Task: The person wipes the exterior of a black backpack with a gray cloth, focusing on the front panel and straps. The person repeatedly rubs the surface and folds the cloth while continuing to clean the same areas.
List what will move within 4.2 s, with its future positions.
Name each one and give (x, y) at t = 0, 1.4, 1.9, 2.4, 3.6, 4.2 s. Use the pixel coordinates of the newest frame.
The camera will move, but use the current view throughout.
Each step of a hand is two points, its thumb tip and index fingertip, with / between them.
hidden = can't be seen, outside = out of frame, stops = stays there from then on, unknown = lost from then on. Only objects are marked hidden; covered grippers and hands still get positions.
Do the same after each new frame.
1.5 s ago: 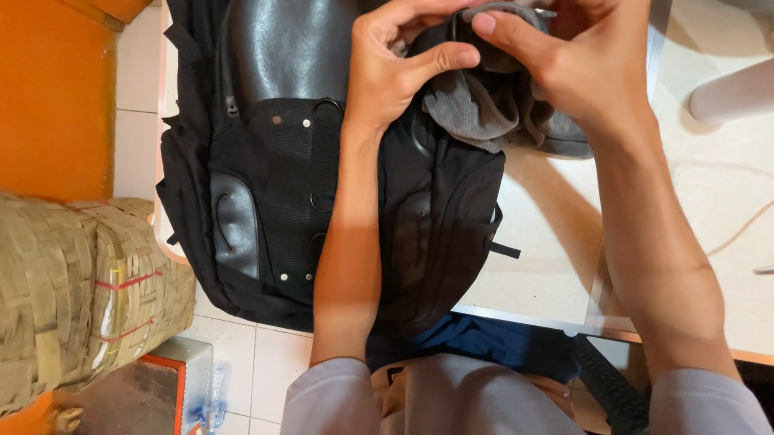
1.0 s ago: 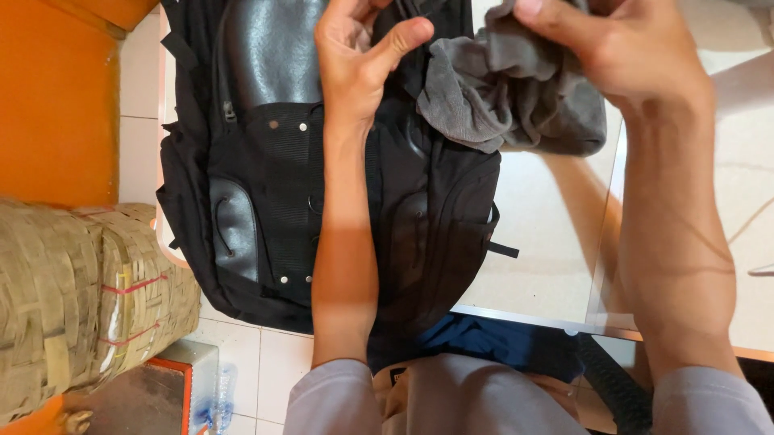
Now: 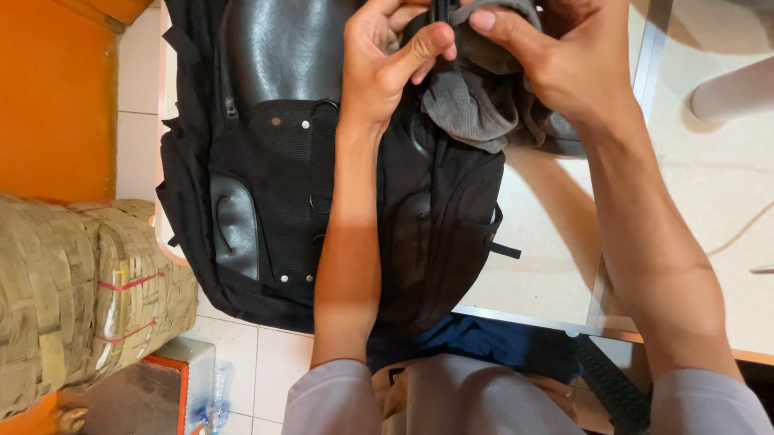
left hand: (451, 26)/outside (469, 42)/(447, 8) (455, 26)/(456, 4) (475, 46)/(462, 9) (486, 62)/(457, 6) (495, 75)/(476, 36)

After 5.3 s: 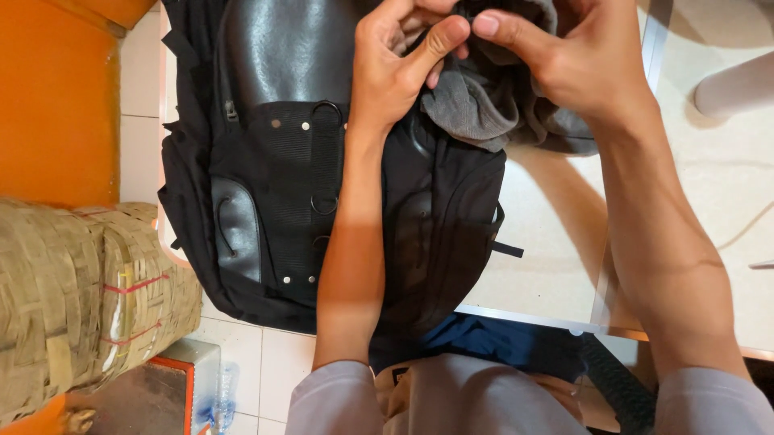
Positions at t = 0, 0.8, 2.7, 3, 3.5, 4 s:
gray cloth: (505, 87) (503, 80) hidden (502, 102) (514, 91) (501, 102)
left hand: (465, 25)/(451, 12) (437, 19)/(447, 7) (447, 27)/(447, 14) (420, 6)/outside (425, 15)/outside (457, 52)/outside
right hand: (478, 13)/outside outside/(578, 1) unknown

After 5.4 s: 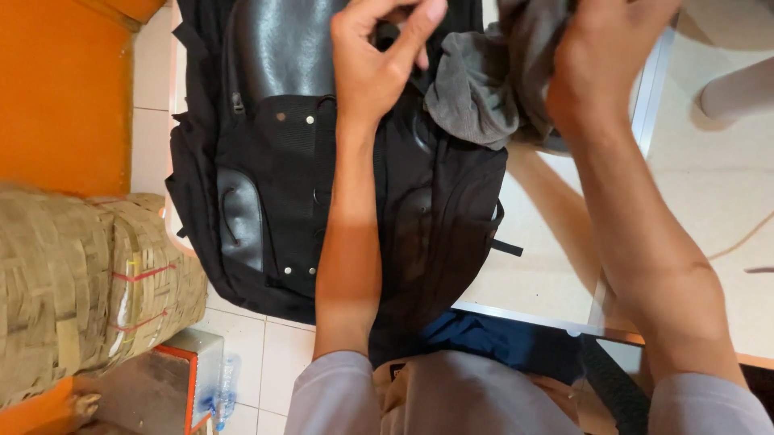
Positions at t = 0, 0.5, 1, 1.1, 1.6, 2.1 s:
black backpack: (336, 155) (315, 128) (317, 127) (317, 128) (333, 133) (333, 133)
gray cloth: hidden hidden (556, 58) (550, 63) (546, 81) (597, 59)
left hand: (432, 4)/(428, 22) (183, 21)/outside outside outside (444, 1)/outside outside

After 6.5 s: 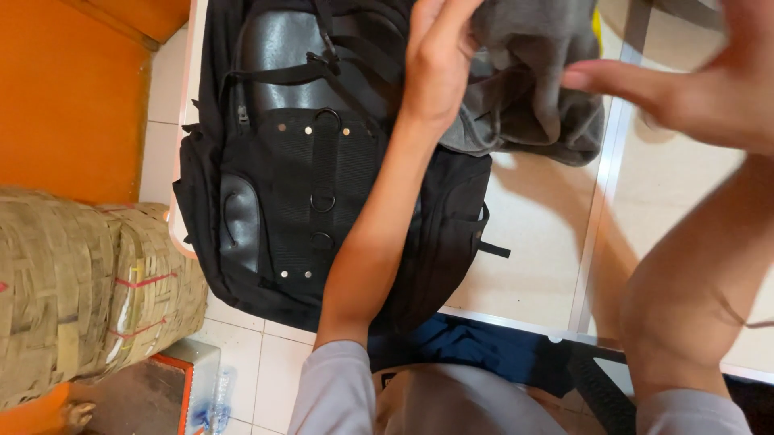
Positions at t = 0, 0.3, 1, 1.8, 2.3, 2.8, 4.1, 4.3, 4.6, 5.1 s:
black backpack: (333, 151) (333, 151) (334, 150) (359, 164) (360, 165) stops
gray cloth: (532, 82) (518, 85) (529, 87) (598, 122) (591, 115) (596, 117) (589, 119) (596, 120) (593, 120) (584, 116)
right hand: (626, 76)/(592, 74) (510, 30)/(549, 14) (540, 15)/outside (493, 46)/(470, 20) (477, 53)/(445, 32) (456, 57)/(458, 32) (460, 52)/(448, 40) (476, 52)/(463, 33) (462, 53)/(457, 34) (440, 64)/(435, 62)

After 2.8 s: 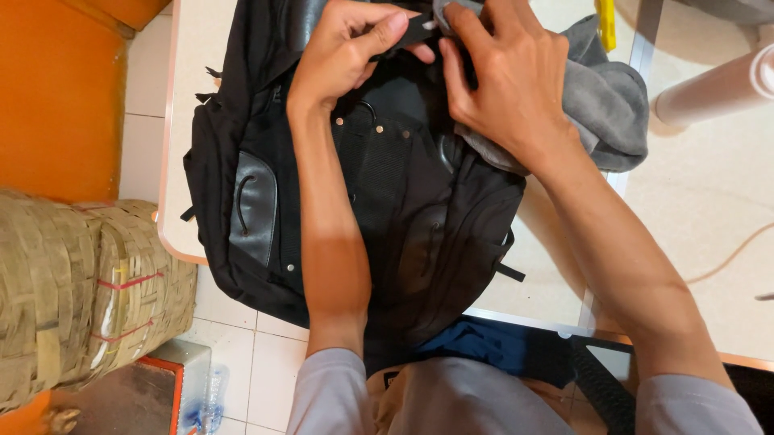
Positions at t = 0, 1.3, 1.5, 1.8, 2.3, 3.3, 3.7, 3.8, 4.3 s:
gray cloth: (593, 103) (585, 105) (592, 106) (590, 106) (582, 102) (583, 104) (581, 102) (576, 103) (586, 104)
left hand: (407, 16)/(427, 42) (423, 18)/(412, 48) (422, 19)/(426, 37) (418, 20)/(437, 20) (418, 21)/(438, 28) (423, 29)/(429, 52) (407, 57)/(435, 45) (411, 60)/(434, 63) (401, 55)/(428, 48)
right hand: (450, 41)/(451, 14) (453, 36)/(441, 23) (470, 36)/(456, 15) (456, 37)/(450, 16) (433, 48)/(428, 47) (437, 34)/(445, 12) (427, 45)/(451, 33) (413, 58)/(441, 33) (472, 12)/(475, 30)

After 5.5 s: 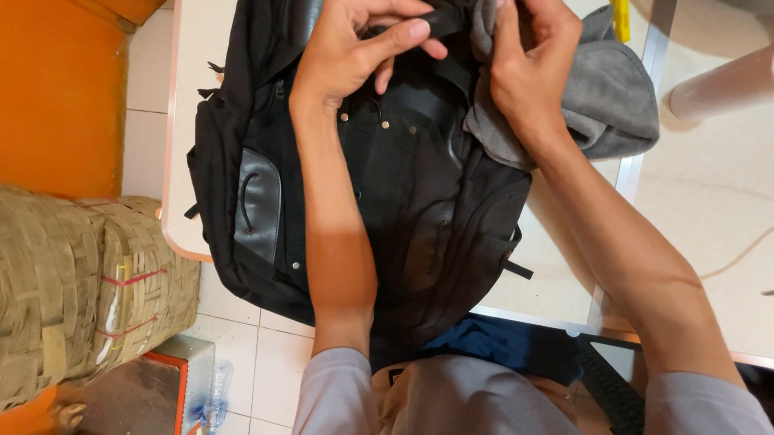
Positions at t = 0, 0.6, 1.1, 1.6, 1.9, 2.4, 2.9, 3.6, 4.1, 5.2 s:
left hand: (429, 30)/(434, 21) (436, 47)/(447, 44) (437, 29)/(452, 10) (448, 35)/(460, 27) (451, 40)/(466, 42) (438, 13)/(420, 28) (458, 24)/(460, 28) (455, 23)/(456, 32) outside/(441, 10) (463, 19)/(457, 62)
right hand: outside/(503, 27) (446, 27)/(452, 11) outside/(513, 31) (457, 14)/(473, 11) outside/(491, 37) (472, 19)/(472, 16) (482, 6)/(493, 41) (469, 18)/(479, 32) (515, 4)/(540, 6) (491, 4)/(519, 29)

